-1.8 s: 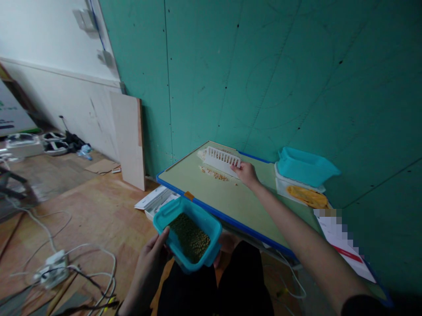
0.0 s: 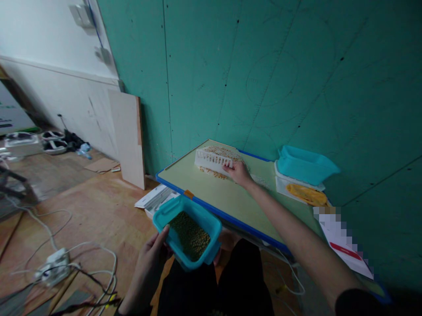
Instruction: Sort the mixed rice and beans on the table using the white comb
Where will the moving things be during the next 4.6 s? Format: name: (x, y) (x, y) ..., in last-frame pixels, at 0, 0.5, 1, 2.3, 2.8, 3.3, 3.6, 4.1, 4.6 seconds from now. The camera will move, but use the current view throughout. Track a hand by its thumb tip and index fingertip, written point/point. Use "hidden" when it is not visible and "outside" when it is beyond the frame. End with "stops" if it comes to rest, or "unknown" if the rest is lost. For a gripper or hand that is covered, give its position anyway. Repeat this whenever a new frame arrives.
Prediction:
white slotted plastic comb: (214, 162) (215, 164) (242, 173) (260, 192) (238, 203) (246, 185) (246, 183) (243, 184) (237, 185)
teal plastic container with beans: (187, 232) (188, 233) (201, 240) (203, 240) (200, 233) (196, 232) stops
left hand: (170, 227)/(169, 241) (170, 228)/(167, 245) (186, 231)/(185, 245) (186, 230)/(186, 243) (184, 226)/(184, 237) (178, 225)/(180, 237) (179, 229)/(177, 242) stops
right hand: (222, 167)/(222, 171) (226, 170)/(226, 173) (251, 180)/(251, 186) (272, 200)/(269, 205) (251, 212)/(246, 214) (257, 193)/(253, 193) (257, 188)/(254, 188) (254, 191)/(252, 190) (249, 192)/(246, 191)

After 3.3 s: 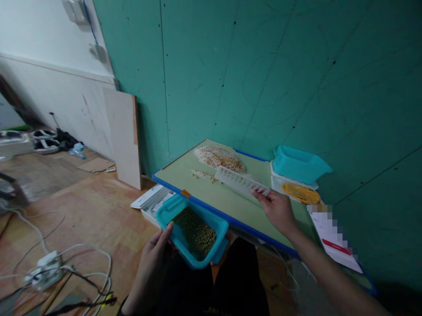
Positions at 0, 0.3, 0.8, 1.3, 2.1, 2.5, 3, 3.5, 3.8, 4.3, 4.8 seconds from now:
white slotted plastic comb: (242, 184) (242, 182) (240, 183) (234, 184) (231, 202) (227, 180) (225, 183) (223, 188) (241, 185) (230, 187) (204, 196)
teal plastic container with beans: (193, 231) (192, 233) (192, 233) (193, 234) (194, 228) (189, 224) (183, 219) (185, 220) (186, 221) (186, 222) hidden
left hand: (174, 224)/(176, 236) (175, 228)/(174, 241) (174, 227)/(174, 242) (176, 227)/(176, 242) (177, 220)/(176, 235) (171, 215)/(172, 230) (166, 211)/(166, 223) (168, 212)/(168, 225) stops
right hand: (253, 192)/(249, 192) (253, 187)/(251, 187) (250, 190)/(248, 189) (245, 191)/(242, 190) (243, 211)/(239, 210) (239, 191)/(235, 190) (236, 190)/(233, 190) (236, 195)/(233, 195) (251, 192)/(249, 192) (242, 195)/(238, 194) (218, 204)/(213, 202)

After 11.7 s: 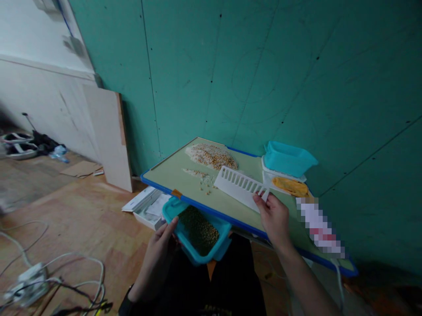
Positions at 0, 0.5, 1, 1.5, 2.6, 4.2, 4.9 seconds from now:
white slotted plastic comb: (241, 188) (228, 198) (224, 179) (219, 183) (199, 158) (192, 162) (190, 164)
teal plastic container with beans: (194, 231) (191, 225) (190, 225) (188, 225) (185, 229) (181, 234) (180, 234)
right hand: (254, 194)/(253, 196) (243, 207)/(242, 210) (236, 186)/(235, 188) (232, 188)/(231, 190) (208, 160)/(209, 162) (200, 164)/(202, 165) (199, 165)/(201, 166)

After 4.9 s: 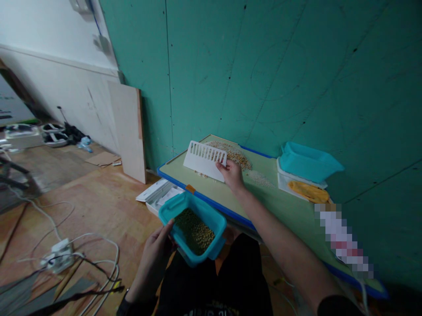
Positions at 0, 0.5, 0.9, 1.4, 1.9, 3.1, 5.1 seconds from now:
white slotted plastic comb: (205, 161) (202, 163) (201, 164) (205, 163) (202, 165) (203, 186) (211, 160)
right hand: (214, 162)/(215, 163) (212, 163)/(214, 165) (211, 165)/(212, 165) (216, 163)/(217, 163) (213, 166)/(214, 166) (217, 192)/(214, 192) (220, 170)/(218, 171)

